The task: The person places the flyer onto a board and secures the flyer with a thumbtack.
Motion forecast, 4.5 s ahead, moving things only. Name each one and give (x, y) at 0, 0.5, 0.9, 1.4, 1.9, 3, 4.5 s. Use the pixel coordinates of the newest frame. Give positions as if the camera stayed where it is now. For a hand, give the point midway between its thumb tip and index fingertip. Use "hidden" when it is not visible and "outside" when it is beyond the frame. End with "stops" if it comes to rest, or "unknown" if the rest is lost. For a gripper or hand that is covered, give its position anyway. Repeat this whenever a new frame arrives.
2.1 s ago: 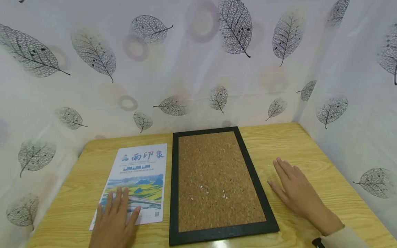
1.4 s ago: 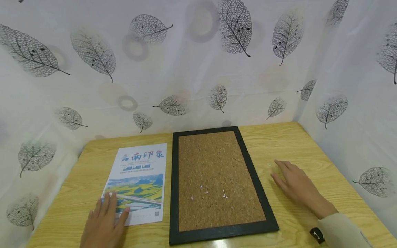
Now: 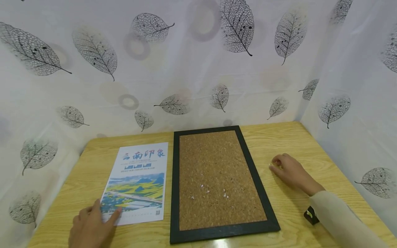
white landscape flyer: (137, 180) (137, 180) (136, 180) (136, 181) (135, 181) (136, 180) (138, 170)
left hand: (109, 206) (108, 210) (107, 211) (107, 210) (103, 208) (99, 204) (100, 195)

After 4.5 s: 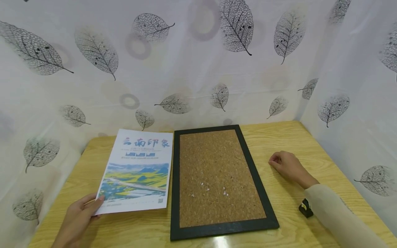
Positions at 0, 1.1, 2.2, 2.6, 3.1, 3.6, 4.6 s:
white landscape flyer: (139, 169) (158, 163) (183, 161) (192, 158) (201, 159) (207, 164) (213, 167)
left hand: (101, 194) (128, 190) (155, 183) (163, 179) (174, 177) (182, 182) (191, 186)

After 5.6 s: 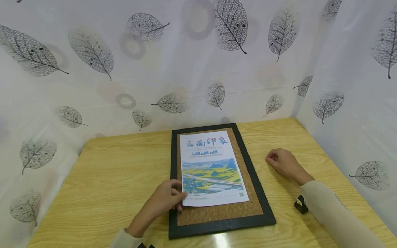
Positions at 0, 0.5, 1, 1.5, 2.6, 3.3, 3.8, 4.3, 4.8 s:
small metal thumbtack: (265, 158) (266, 159) (266, 159) (267, 158) (246, 150) (231, 148) (225, 147) (220, 144) (216, 143)
right hand: (266, 161) (266, 161) (266, 162) (267, 161) (247, 152) (232, 150) (225, 149) (221, 146) (218, 145)

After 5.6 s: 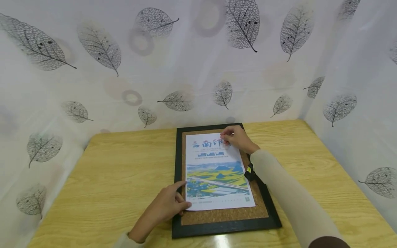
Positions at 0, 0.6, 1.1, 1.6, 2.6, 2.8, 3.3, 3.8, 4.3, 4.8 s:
small metal thumbtack: (221, 136) (217, 135) (213, 133) stops
right hand: (221, 136) (218, 135) (214, 133) (212, 135) stops

